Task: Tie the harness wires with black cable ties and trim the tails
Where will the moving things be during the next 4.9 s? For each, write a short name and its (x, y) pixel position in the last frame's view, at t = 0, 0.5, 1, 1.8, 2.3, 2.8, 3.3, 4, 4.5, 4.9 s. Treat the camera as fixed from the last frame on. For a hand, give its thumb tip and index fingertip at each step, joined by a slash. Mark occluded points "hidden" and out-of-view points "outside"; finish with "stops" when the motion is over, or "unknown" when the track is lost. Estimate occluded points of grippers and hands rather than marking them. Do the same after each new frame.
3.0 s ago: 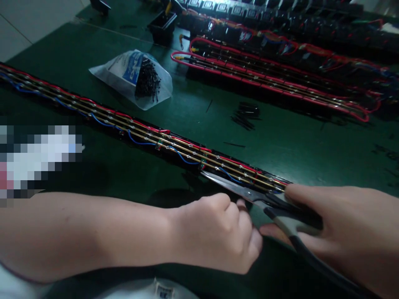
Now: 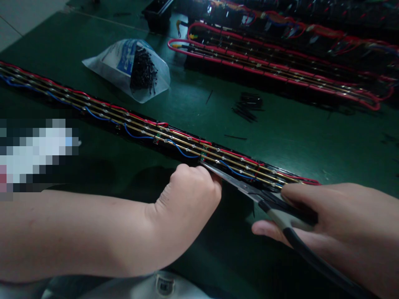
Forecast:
scissors with gray-black handles: (271, 204) (266, 206) (261, 207) (270, 206) (281, 220) (295, 236) (313, 256) (319, 258) (325, 267) (319, 242)
black cable tie tail: hidden hidden hidden hidden (250, 201) (250, 201) (250, 201) (250, 201) (243, 196) (243, 197)
left hand: (192, 179)/(198, 188) (191, 179)/(197, 187) (186, 179)/(193, 187) (182, 189)/(192, 190) (219, 130)/(219, 143) (221, 128)/(234, 134) (232, 126)/(228, 130) (257, 96)/(251, 99) (262, 210)/(243, 206) (249, 213)/(236, 214)
right hand: (264, 227)/(294, 225) (258, 223)/(279, 220) (248, 216)/(268, 220) (269, 229)/(291, 223) unknown

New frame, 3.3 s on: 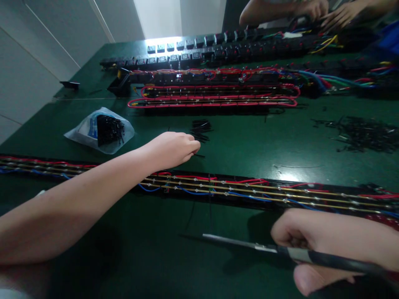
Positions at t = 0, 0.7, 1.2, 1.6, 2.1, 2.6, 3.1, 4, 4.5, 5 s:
scissors with gray-black handles: (284, 252) (284, 252) (290, 260) (284, 235) (284, 236) (283, 237) (277, 234) (275, 232) (275, 233) (280, 257)
left hand: (190, 150)/(191, 152) (193, 126)/(194, 127) (222, 219)/(215, 220) (213, 225)/(203, 230) (204, 220)/(198, 230) (204, 220)/(198, 231) (203, 220)/(197, 230) (202, 221)/(195, 231) (203, 221)/(194, 233) (193, 207)/(192, 216)
right hand: (291, 293)/(297, 264) (297, 294)/(294, 259) outside/(312, 266) (283, 248)/(300, 264) unknown

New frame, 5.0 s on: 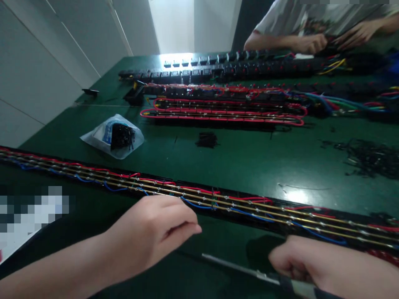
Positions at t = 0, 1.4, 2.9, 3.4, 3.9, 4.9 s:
scissors with gray-black handles: (282, 283) (284, 274) (257, 163) (232, 154) (232, 150) (224, 158)
left hand: (195, 220)/(193, 229) (204, 146)/(209, 131) unknown
right hand: outside/(296, 293) outside/(286, 284) (259, 173)/(264, 172) (239, 158)/(241, 157) (241, 154)/(241, 153) (222, 164)/(233, 172)

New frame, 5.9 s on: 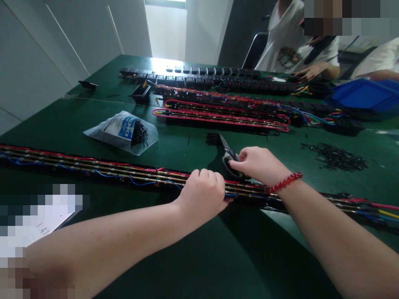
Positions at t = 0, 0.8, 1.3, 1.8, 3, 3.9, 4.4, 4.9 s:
scissors with gray-black handles: (231, 157) (204, 154) (206, 154) (271, 166) (274, 167) stops
left hand: (229, 194)/(214, 185) (226, 199)/(207, 189) (225, 201)/(206, 190) (230, 202)/(212, 190) (186, 143)/(183, 144) (212, 144)/(212, 135) (213, 144)/(217, 135) (157, 138)/(162, 136)
right hand: (230, 162)/(239, 167) (200, 160)/(210, 166) (204, 162)/(213, 165) (277, 173)/(275, 166) (220, 193)/(220, 178) (217, 192)/(217, 176) stops

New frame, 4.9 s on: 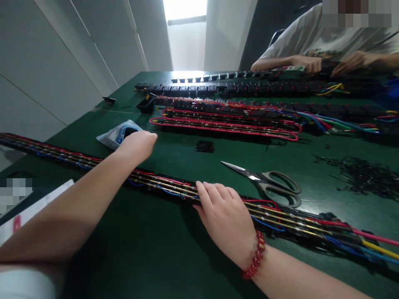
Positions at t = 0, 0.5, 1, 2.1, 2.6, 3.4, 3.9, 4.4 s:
bunch of black cable ties: hidden hidden hidden (136, 148) (139, 148) (146, 152) (146, 152) (155, 156)
left hand: (149, 143)/(156, 141) (135, 146)/(144, 146) (139, 146)/(147, 146) (130, 148)/(142, 142) (138, 146)/(142, 148) (136, 147)/(144, 146) (138, 147)/(142, 149) (143, 149)/(148, 148)

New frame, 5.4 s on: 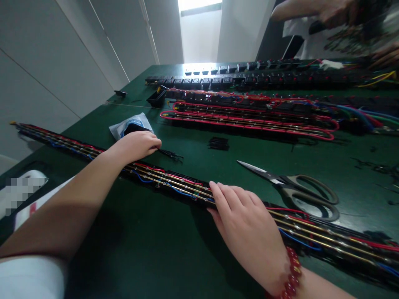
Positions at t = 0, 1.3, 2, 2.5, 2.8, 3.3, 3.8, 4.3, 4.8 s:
bunch of black cable ties: (167, 154) (176, 153) (180, 155) (184, 156) (183, 156) (180, 154) (180, 154) (190, 160) (195, 160)
left hand: (157, 148)/(158, 151) (161, 150)/(163, 150) (173, 154)/(180, 152) (177, 156)/(180, 158) (177, 154)/(177, 157) (177, 160)/(182, 143) (179, 157)/(184, 151) (186, 156)/(189, 160) (189, 152)/(187, 152)

